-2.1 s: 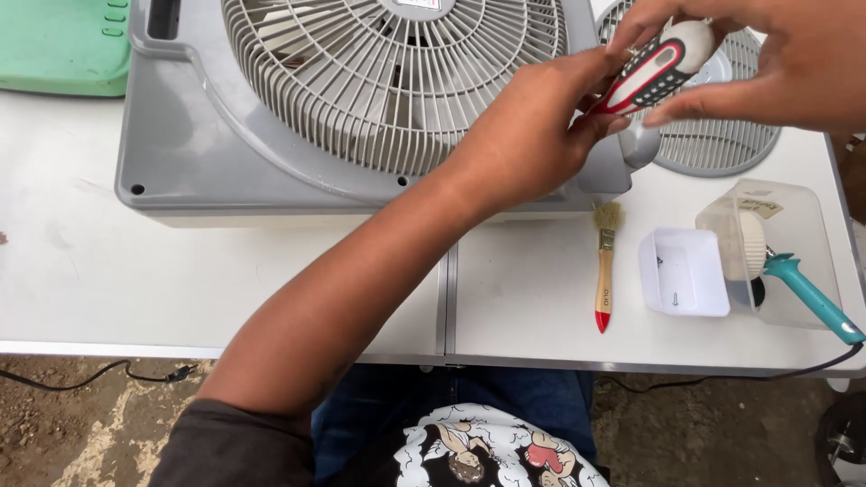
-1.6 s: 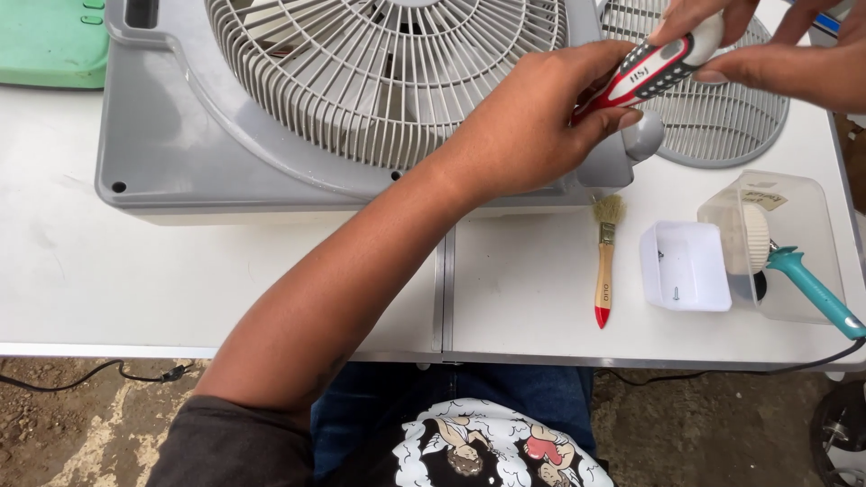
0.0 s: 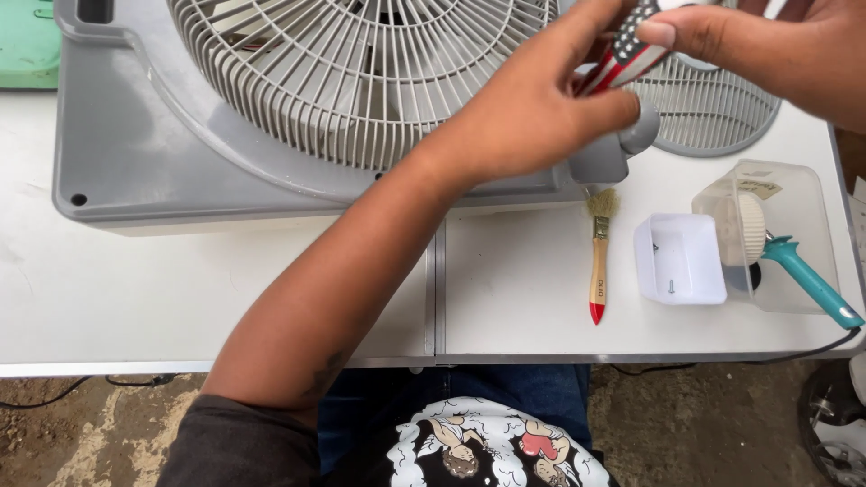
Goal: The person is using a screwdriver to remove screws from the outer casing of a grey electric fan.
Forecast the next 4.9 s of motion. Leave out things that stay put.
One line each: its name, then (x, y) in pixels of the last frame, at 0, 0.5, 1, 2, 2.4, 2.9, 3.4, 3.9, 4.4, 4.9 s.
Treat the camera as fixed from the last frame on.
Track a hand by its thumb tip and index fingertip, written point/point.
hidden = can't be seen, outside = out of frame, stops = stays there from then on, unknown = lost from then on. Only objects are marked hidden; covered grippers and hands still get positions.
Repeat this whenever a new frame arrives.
stars-and-stripes screwdriver: (626, 54) (626, 55) (626, 55) (664, 28) (652, 37) (633, 62) (624, 40) (627, 61) (636, 52) (634, 46)

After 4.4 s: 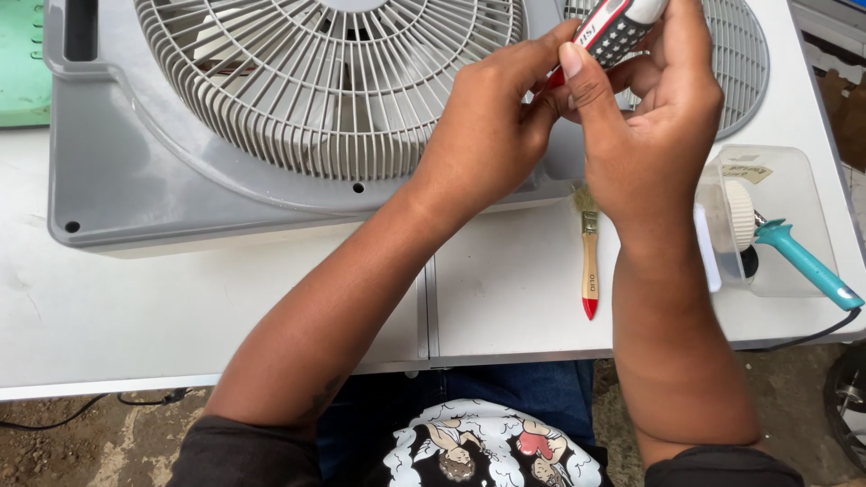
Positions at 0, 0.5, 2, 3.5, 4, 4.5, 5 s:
left hand: (551, 93)/(590, 27) (549, 88)/(587, 18) (538, 109)/(586, 37) (553, 102)/(587, 38) (556, 98)/(579, 40) (557, 97)/(577, 35) (563, 101)/(580, 37)
right hand: (573, 44)/outside (567, 34)/outside (575, 58)/outside (577, 57)/outside (572, 53)/outside (575, 56)/outside (569, 61)/outside

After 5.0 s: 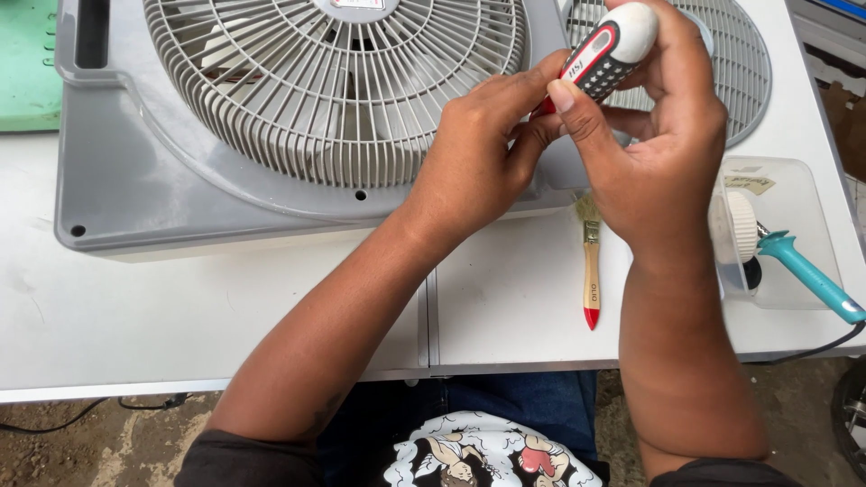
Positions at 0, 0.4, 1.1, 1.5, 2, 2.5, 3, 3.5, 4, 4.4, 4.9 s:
stars-and-stripes screwdriver: (586, 72) (595, 72) (597, 55) (581, 74) (591, 74) (581, 64) (587, 61) (590, 65) (582, 63) (579, 59) (579, 73)
left hand: (560, 117)/(576, 55) (578, 107)/(588, 44) (584, 84)/outside (612, 101)/(578, 52) (600, 114)/(587, 64) (577, 100)/(591, 46) (584, 111)/(589, 1) (598, 119)/(560, 40) (583, 108)/(571, 32) (578, 105)/(574, 36) (584, 119)/(582, 11)
right hand: (565, 80)/(621, 13) (601, 58)/outside outside (609, 20)/(644, 22) (581, 51)/(637, 15) (609, 42)/outside (598, 50)/outside (567, 55)/outside (595, 39)/outside (590, 43)/outside (588, 70)/outside

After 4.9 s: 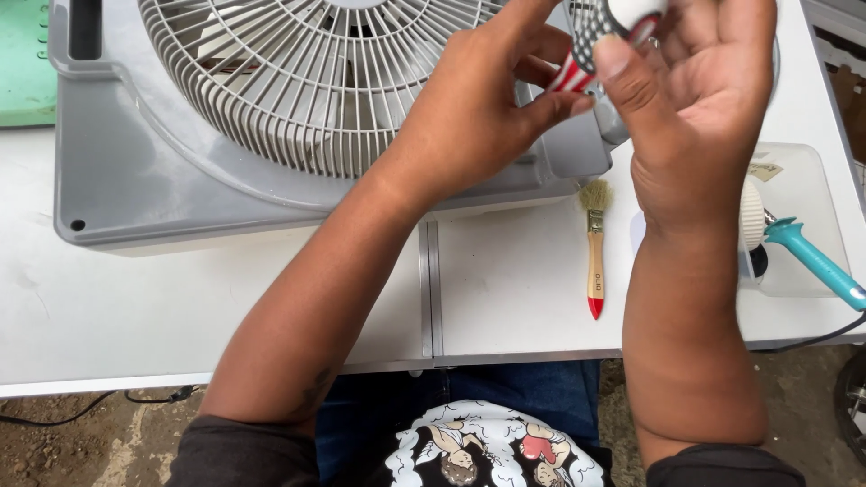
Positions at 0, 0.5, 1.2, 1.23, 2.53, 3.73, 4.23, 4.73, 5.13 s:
stars-and-stripes screwdriver: (586, 54) (589, 58) (591, 56) (583, 55) (586, 59) (597, 38) (598, 36) (595, 15) (609, 33)
left hand: (590, 102)/outside (602, 105)/(574, 34) (602, 116)/(567, 45) (608, 121)/(568, 39) (601, 118)/(559, 60) (627, 74)/(598, 25) (632, 73)/(606, 21) (624, 41)/outside (617, 68)/(600, 34)
right hand: (595, 50)/outside (600, 43)/outside (578, 46)/outside (582, 39)/outside (592, 58)/outside unknown

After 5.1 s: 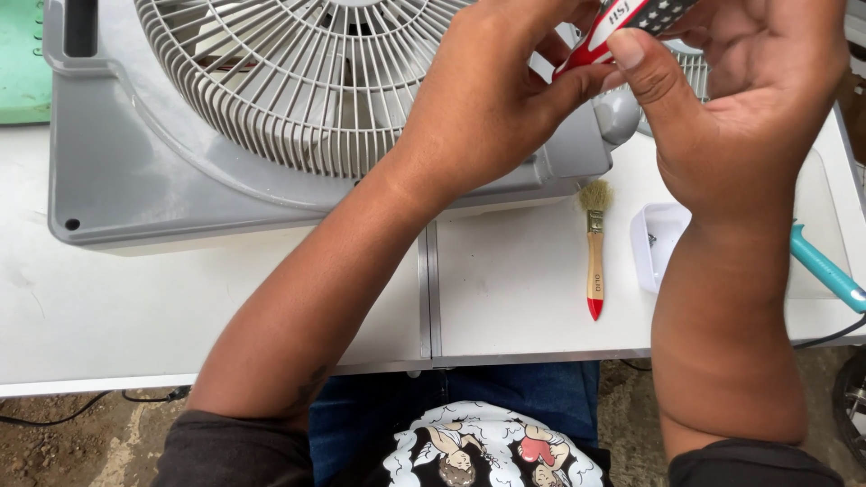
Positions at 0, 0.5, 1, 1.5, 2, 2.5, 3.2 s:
stars-and-stripes screwdriver: (612, 30) (602, 52) (596, 63) (579, 83) (588, 68) (594, 76) (594, 85)
grey electric box fan: (318, 97) (318, 97) (318, 97) (310, 21) (306, 18) (317, 27) (325, 31)
left hand: (619, 65)/(602, 31) (602, 93)/(600, 20) (497, 245)/(515, 234) (440, 210)/(434, 197) (405, 194)/(388, 192) (409, 201)/(393, 193) (404, 211)/(414, 229)
right hand: (618, 31)/outside (602, 51)/(671, 2) (576, 105)/(619, 43) (582, 112)/(582, 82) (563, 57)/(629, 63) (640, 30)/(598, 63) (631, 177)/(576, 37)

